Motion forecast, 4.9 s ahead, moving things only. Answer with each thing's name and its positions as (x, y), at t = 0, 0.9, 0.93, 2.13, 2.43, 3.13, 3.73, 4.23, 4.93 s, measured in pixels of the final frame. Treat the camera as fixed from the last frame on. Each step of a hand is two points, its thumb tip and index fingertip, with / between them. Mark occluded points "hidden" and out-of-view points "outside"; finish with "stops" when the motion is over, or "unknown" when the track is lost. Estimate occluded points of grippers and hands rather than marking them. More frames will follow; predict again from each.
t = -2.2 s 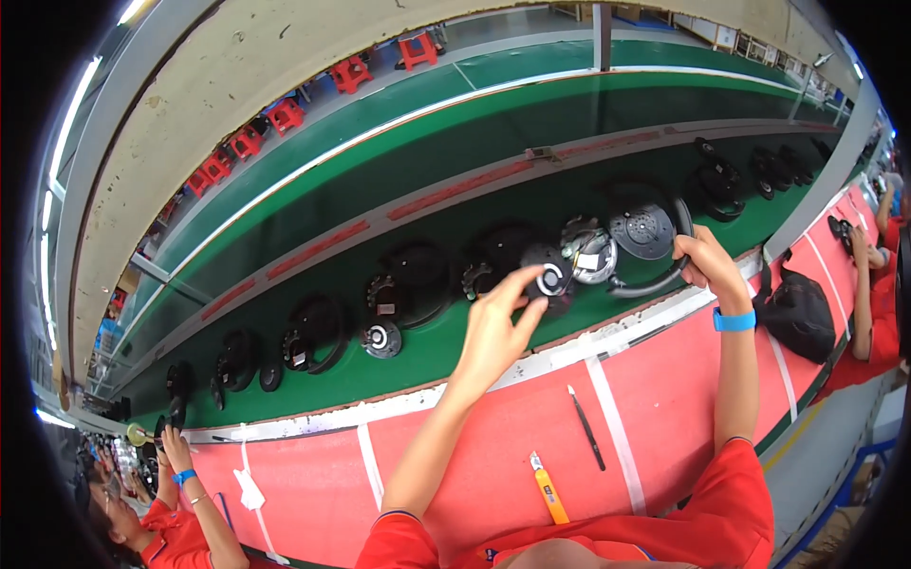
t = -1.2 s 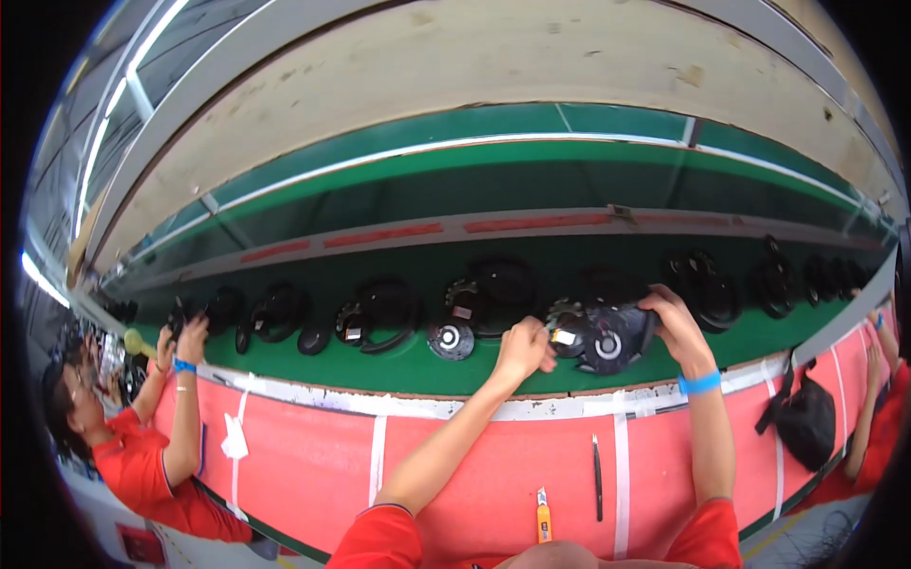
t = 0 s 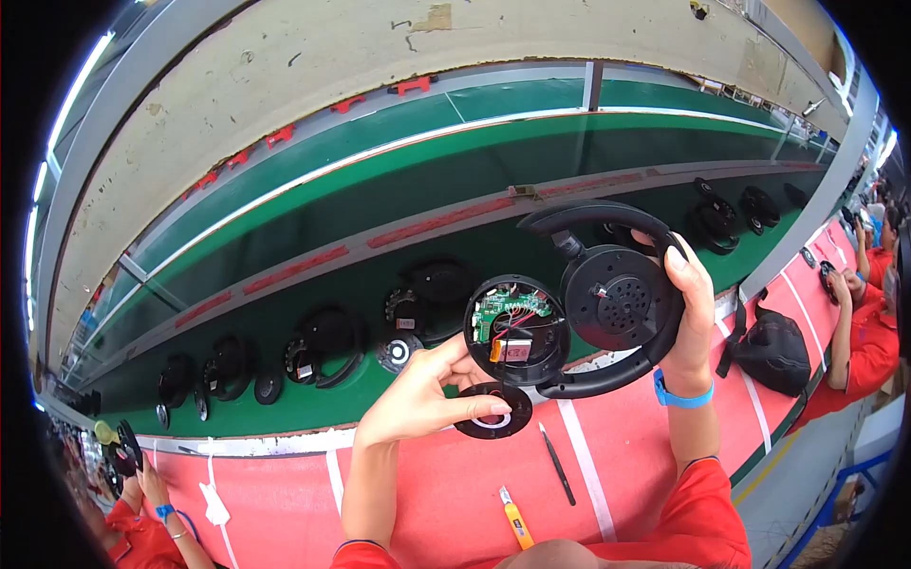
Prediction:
black headphones with open earcup: (584, 306) (573, 308) (574, 308) (533, 337) (540, 332) (619, 285) (632, 262) (632, 262) hidden
black headphones with open earcup: (427, 302) (427, 302) (427, 302) (427, 302) (427, 302) (427, 302) (427, 302) (462, 329) (362, 333)
left hand: (506, 406)/(502, 343) (466, 444)/(482, 387) (463, 443)/(479, 390) (430, 354)/(425, 352) (441, 354)/(433, 352) (490, 359)/(484, 357) (419, 324)/(414, 326) (474, 330)/(459, 323) (453, 321)/(450, 322)
right hand: (676, 251)/(642, 226) (673, 243)/(630, 223) (672, 243)/(629, 222) (650, 251)/(613, 235) (649, 248)/(612, 232) (643, 229)/(637, 224) (554, 272)/(559, 240) (567, 285)/(567, 247) (598, 269)/(593, 261)

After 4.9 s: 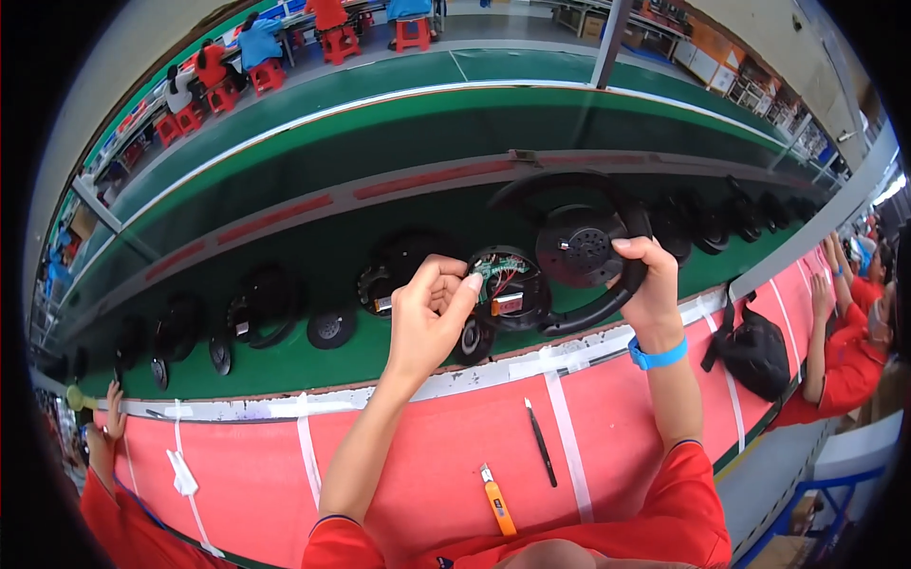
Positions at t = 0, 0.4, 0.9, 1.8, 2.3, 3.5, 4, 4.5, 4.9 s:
black headphones with open earcup: (561, 263) (580, 275) (582, 279) (648, 262) (652, 264) (592, 264) (574, 272) (561, 272) (572, 266)
left hand: (476, 278)/(471, 279) (473, 297)/(461, 298) (477, 300)/(462, 303) (481, 397)/(494, 314) (464, 414)/(471, 374) (333, 303)/(332, 287) (404, 284)/(405, 295) (419, 305)/(413, 308) (437, 305)/(431, 310)
right hand: (627, 241)/(624, 233) (630, 239)/(620, 246) (632, 242)/(618, 244) (674, 241)/(650, 223) (685, 244)/(663, 223) (642, 243)/(618, 231) (641, 254)/(625, 236) (640, 250)/(621, 239) (651, 242)/(638, 231)

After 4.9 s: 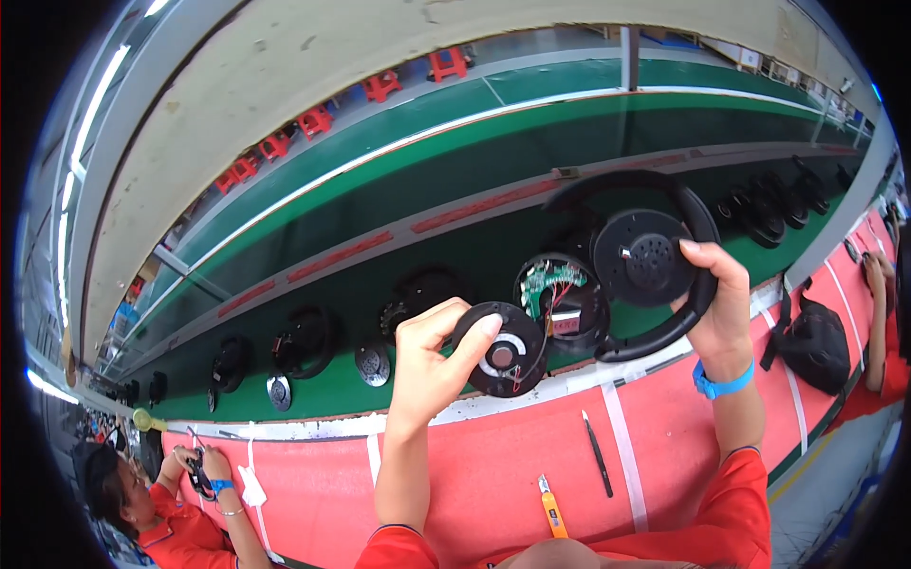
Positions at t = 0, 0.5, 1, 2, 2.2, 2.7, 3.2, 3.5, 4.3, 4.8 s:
black headphones with open earcup: (616, 273) (662, 260) (668, 277) (744, 254) (744, 254) hidden hidden hidden hidden hidden
black headphones with open earcup: (587, 266) (587, 266) (587, 266) (587, 266) (604, 270) (349, 410) (162, 529) (167, 502) (176, 481) (178, 470)
left hand: (496, 322)/(491, 328) (542, 345)/(528, 348) (550, 362)/(531, 366) (496, 314)/(493, 308) (456, 323)/(453, 316) (491, 298)/(465, 282) (480, 306)/(499, 292) (479, 312)/(490, 292) (454, 303)/(476, 297) (461, 322)/(487, 290)
right hand: (692, 239)/(677, 230) (703, 240)/(703, 218) (713, 260)/(712, 231) (675, 232)/(689, 204) (662, 241)/(667, 219) (608, 259)/(593, 213) (700, 183)/(670, 179) (711, 191)/(684, 186) (710, 200)/(678, 196) (705, 223)/(669, 213)

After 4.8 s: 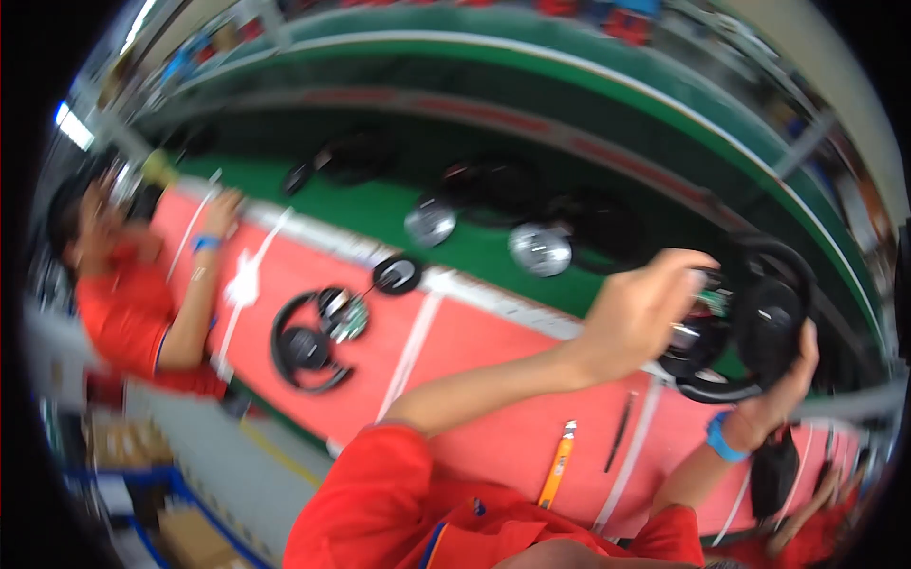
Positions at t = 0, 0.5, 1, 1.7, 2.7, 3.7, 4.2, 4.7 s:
black headphones with open earcup: (740, 321) (821, 370) (826, 356) (774, 344) (773, 340) (759, 337) (751, 338) (744, 337)
left hand: (685, 275)/(698, 264) (669, 317)/(686, 260) (677, 324)/(690, 268) (671, 325)/(686, 272) stops
right hand: (809, 327)/(793, 303) (805, 344)/(795, 293) (809, 349)/(799, 296) unknown

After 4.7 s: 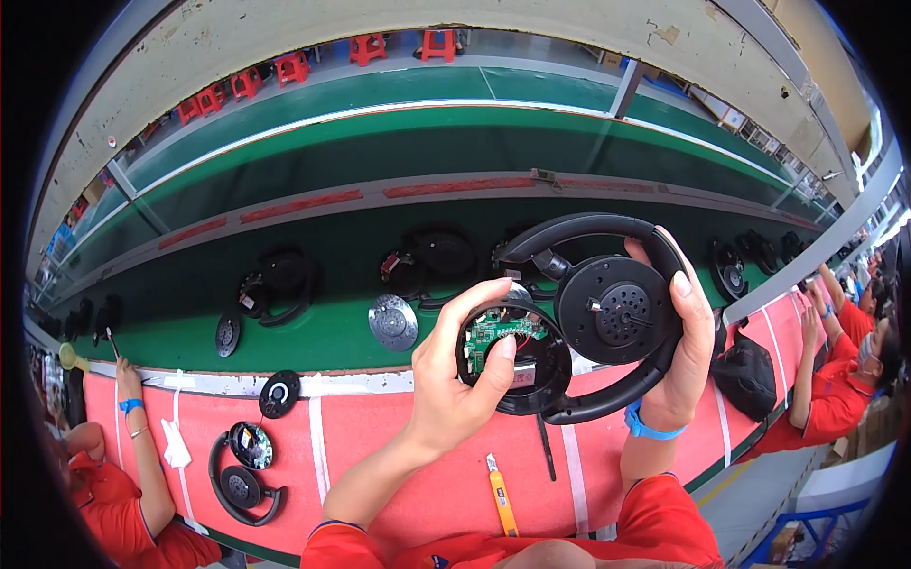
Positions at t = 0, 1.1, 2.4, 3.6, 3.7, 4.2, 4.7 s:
black headphones with open earcup: (579, 324) (607, 307) (613, 333) (693, 279) stops
black headphones with open earcup: (512, 250) (512, 250) (512, 250) (512, 250) (614, 263) (549, 261) (547, 311)
left hand: (511, 344)/(498, 286) (457, 290)/(490, 333) (453, 325)/(456, 314) (452, 305)/(447, 297) (441, 306)/(435, 297) (472, 285)/(462, 258) (464, 336)/(470, 274)

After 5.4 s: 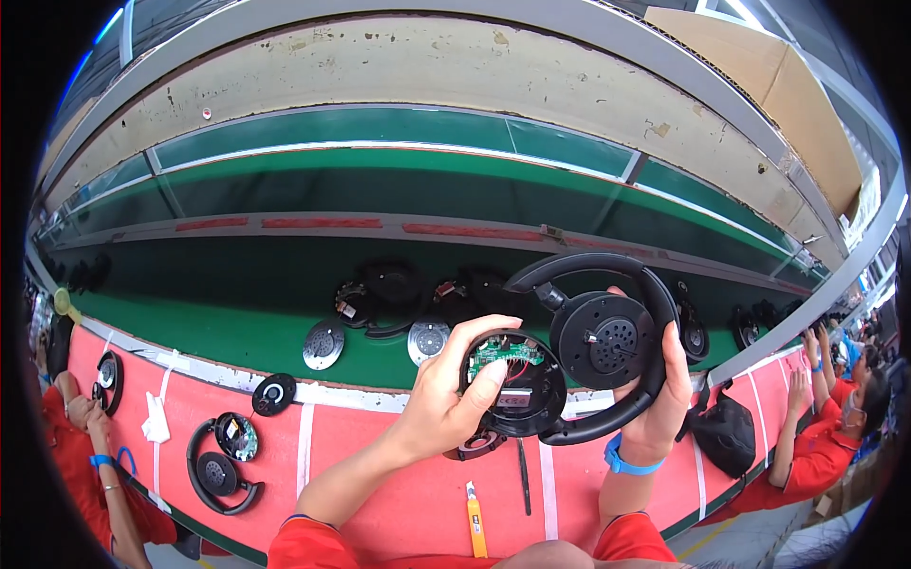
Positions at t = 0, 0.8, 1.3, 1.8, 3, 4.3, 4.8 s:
black headphones with open earcup: (574, 353) (578, 359) (595, 348) (595, 353) (659, 318) hidden hidden
black headphones with open earcup: (470, 297) (470, 297) (470, 297) (470, 297) (470, 297) (466, 336) (459, 356)
left hand: (501, 366)/(505, 320) (499, 371)/(510, 326) (462, 445)/(489, 418) (429, 331)/(453, 294) (519, 386)/(535, 359) (505, 323)/(487, 291) (513, 312)/(521, 329)
right hand: (678, 323)/(645, 288) (684, 333)/(652, 293) (701, 338)/(677, 298) (705, 338)/(678, 295) (715, 300)/(710, 297) (619, 302)/(614, 280) (693, 296)/(689, 274)

